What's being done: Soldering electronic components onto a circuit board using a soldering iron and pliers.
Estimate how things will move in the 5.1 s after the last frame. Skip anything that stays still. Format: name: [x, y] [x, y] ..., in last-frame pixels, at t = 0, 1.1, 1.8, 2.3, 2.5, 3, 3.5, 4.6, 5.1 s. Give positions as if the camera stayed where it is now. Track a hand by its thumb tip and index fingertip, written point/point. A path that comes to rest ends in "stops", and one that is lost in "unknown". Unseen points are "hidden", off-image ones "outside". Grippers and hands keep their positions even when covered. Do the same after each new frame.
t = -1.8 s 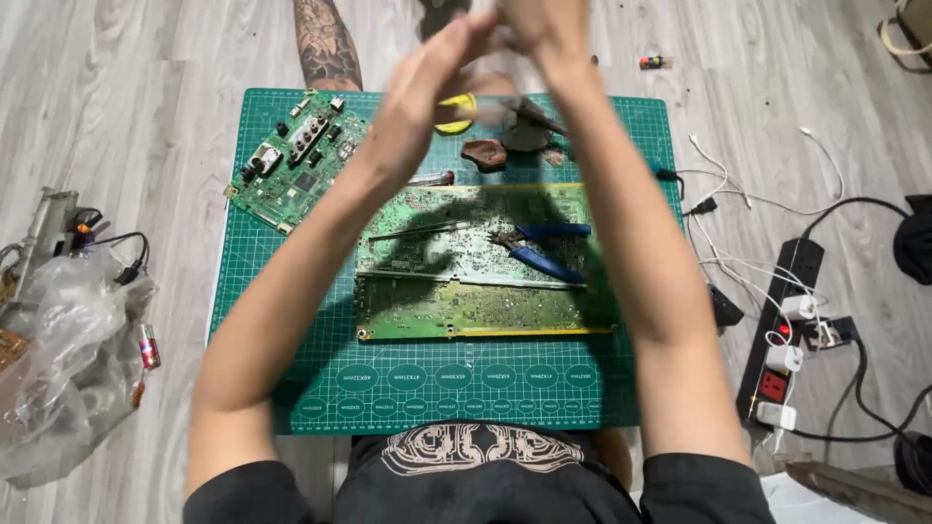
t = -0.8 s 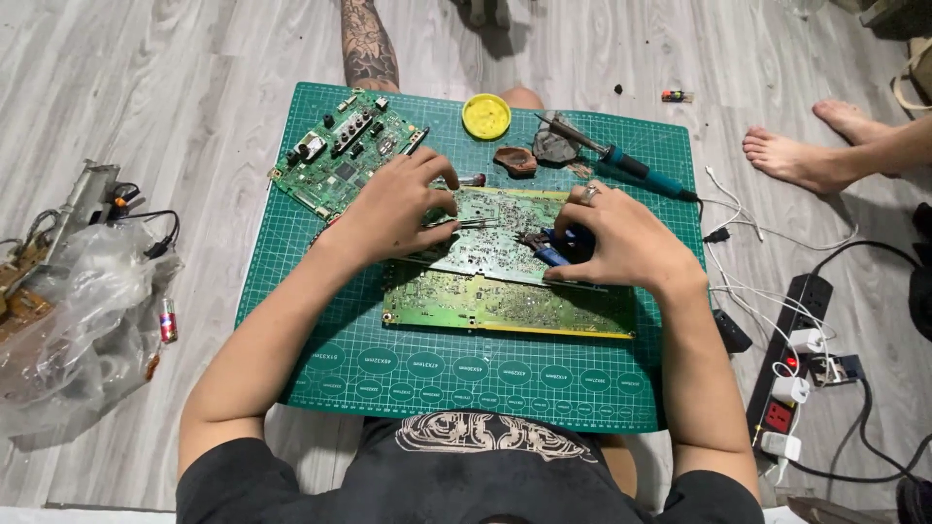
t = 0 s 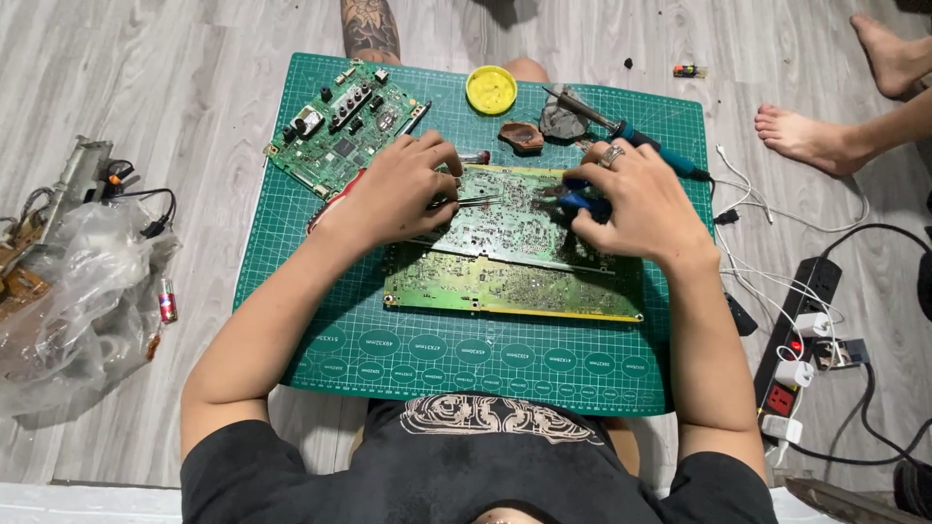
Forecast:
blue-handled cutting pliers: [580, 202] [589, 173] [567, 202] [557, 224] [557, 224] [558, 226] [559, 225] [559, 220] [557, 216]
left hand: [455, 201]/[447, 200] [455, 204]/[445, 197] [484, 212]/[509, 188] [504, 221]/[526, 202] [504, 221]/[529, 208] [501, 216]/[534, 212] [502, 219]/[534, 211] [502, 218]/[529, 212] [489, 194]/[517, 179]
right hand: [578, 217]/[573, 182] [569, 180]/[586, 162] [546, 207]/[553, 184] [531, 228]/[532, 206] [531, 228]/[532, 206] [532, 230]/[533, 209] [533, 231]/[536, 207] [539, 228]/[545, 203] [541, 225]/[545, 200]

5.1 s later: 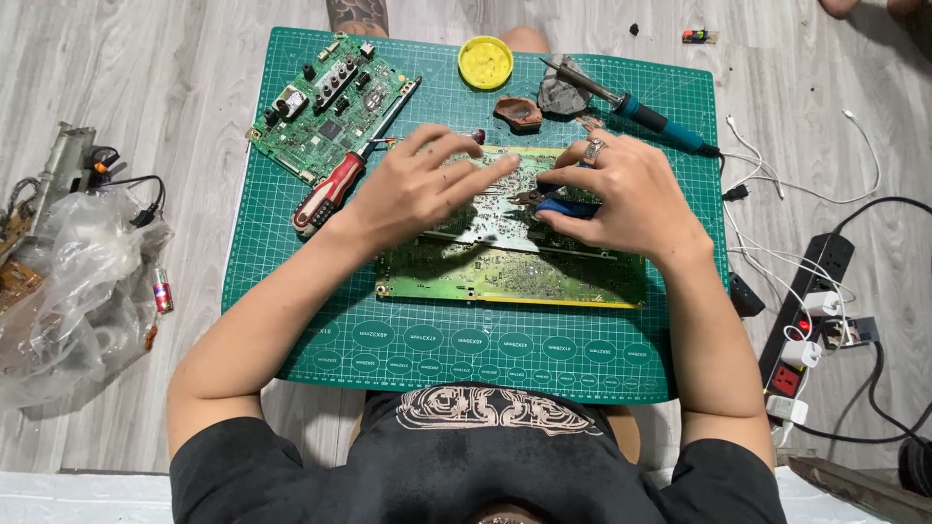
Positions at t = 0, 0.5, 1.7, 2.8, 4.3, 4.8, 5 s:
blue-handled cutting pliers: [561, 201] [561, 200] [612, 186] [592, 199] [596, 206] [612, 197] [614, 195]
left hand: [489, 179]/[518, 162] [455, 136]/[493, 123] [465, 260]/[504, 139] [470, 263]/[497, 138] [467, 264]/[488, 124] stops
right hand: [544, 210]/[547, 183] [545, 209]/[549, 182] [597, 201]/[598, 155] [574, 206]/[587, 177] [585, 205]/[592, 186] [587, 198]/[602, 183] [595, 195]/[605, 177]

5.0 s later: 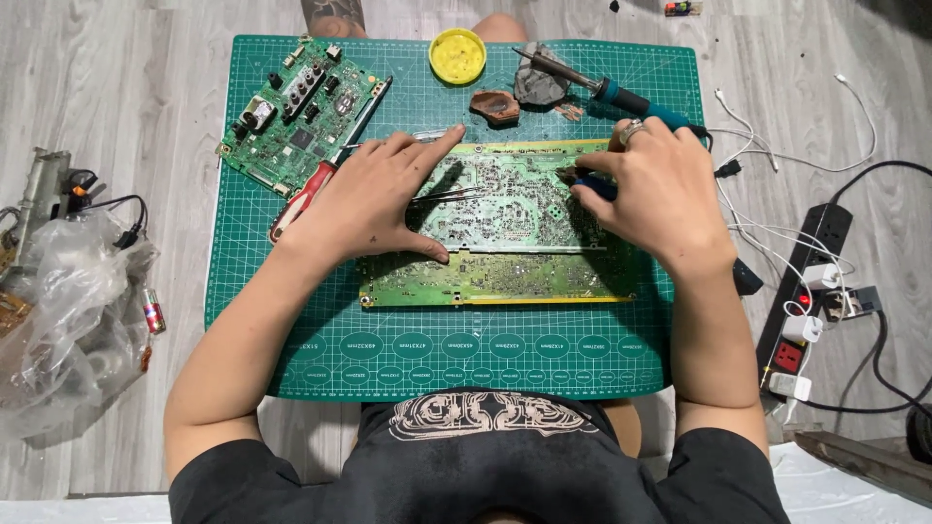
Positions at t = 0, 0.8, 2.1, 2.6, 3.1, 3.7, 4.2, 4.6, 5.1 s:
blue-handled cutting pliers: [596, 182] [587, 185] [568, 195] [566, 195] [565, 196] [581, 188] [579, 188] [585, 184] [591, 169]
right hand: [576, 182]/[586, 164] [570, 188]/[577, 166] [560, 193]/[567, 169] [557, 191]/[569, 171] [556, 193]/[567, 173] [566, 187]/[573, 179] [570, 172]/[570, 179] [576, 158]/[573, 168] [578, 168]/[587, 156]

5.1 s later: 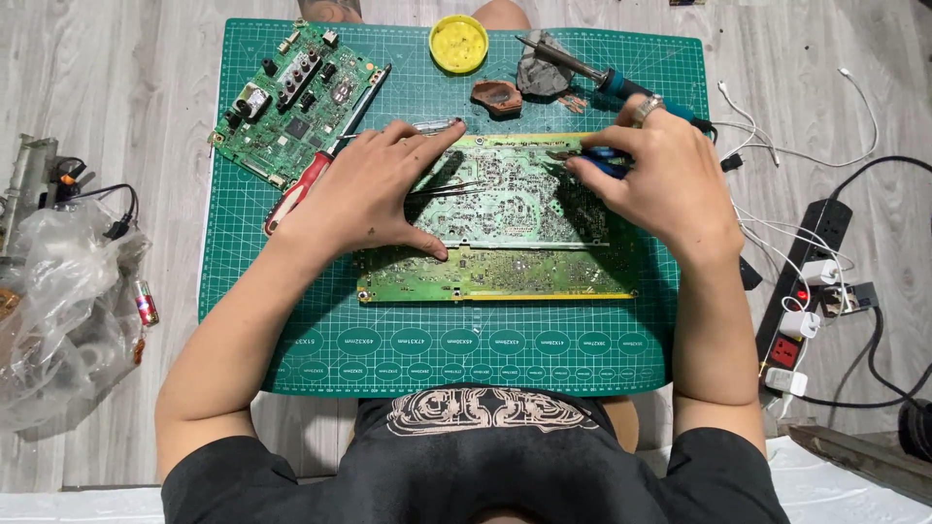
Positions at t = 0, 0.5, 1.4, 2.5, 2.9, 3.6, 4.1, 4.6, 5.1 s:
left hand: [449, 264]/[456, 126] [443, 260]/[461, 123] [453, 266]/[457, 150] [459, 262]/[460, 151] [460, 263]/[461, 150] [444, 184]/[462, 161] [441, 183]/[468, 153] [443, 202]/[440, 186] [441, 198]/[437, 190]
right hand: [583, 161]/[592, 149] [580, 179]/[578, 149] [581, 161]/[585, 147] [585, 155]/[587, 159] [585, 152]/[589, 146] [569, 163]/[581, 133] [596, 179]/[602, 133] [580, 183]/[591, 149] [574, 180]/[589, 153]

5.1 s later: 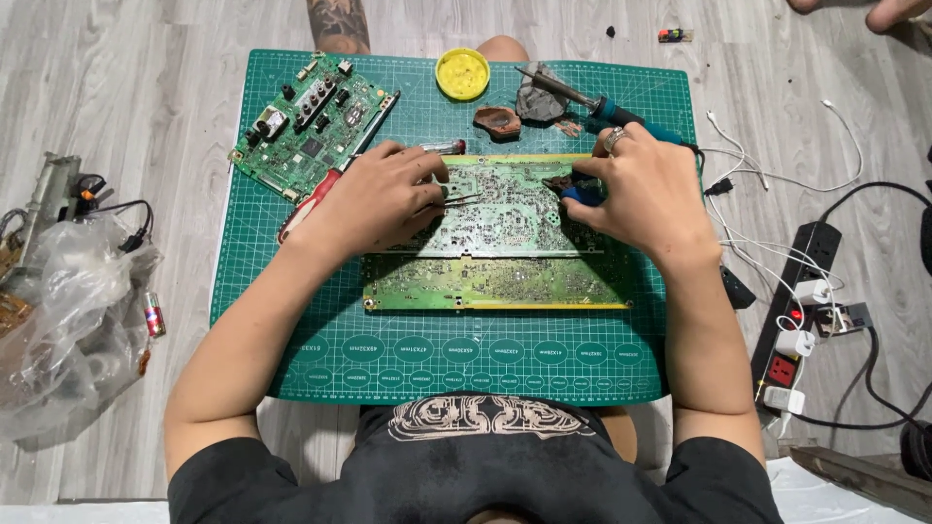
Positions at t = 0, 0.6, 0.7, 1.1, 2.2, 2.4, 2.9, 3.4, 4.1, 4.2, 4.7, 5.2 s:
blue-handled cutting pliers: [584, 189] [583, 188] [586, 186] [587, 181] [589, 189] [604, 186] [605, 185] [600, 185] [600, 185] [601, 187] stops
left hand: [439, 212]/[435, 204] [434, 208]/[434, 200] [431, 206]/[434, 203] [430, 207]/[433, 206] [427, 203]/[429, 202] stops
right hand: [564, 195]/[577, 171] [568, 198]/[584, 177] [571, 193]/[585, 182] [574, 184]/[581, 177] [573, 197]/[589, 175] [590, 194]/[604, 172] [589, 192]/[604, 167] [583, 193]/[598, 168] [587, 197]/[602, 176] [586, 196]/[601, 175] [586, 206]/[598, 180] [595, 192]/[603, 187]

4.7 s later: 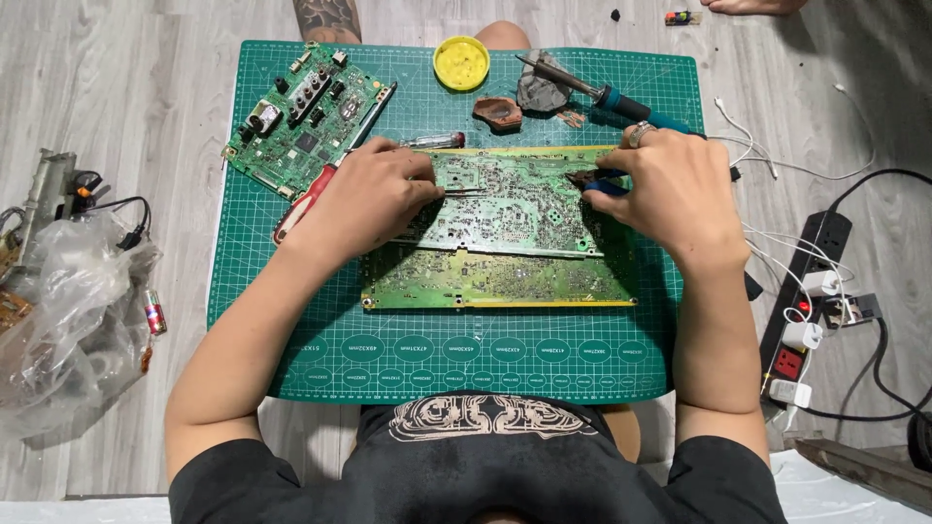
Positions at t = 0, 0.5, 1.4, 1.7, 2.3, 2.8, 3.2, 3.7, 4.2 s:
right hand: [592, 194]/[605, 167] [601, 180]/[610, 175] [587, 192]/[603, 166] [587, 191]/[604, 166] [601, 177]/[607, 178] [598, 188]/[610, 170] [588, 190]/[606, 165] stops

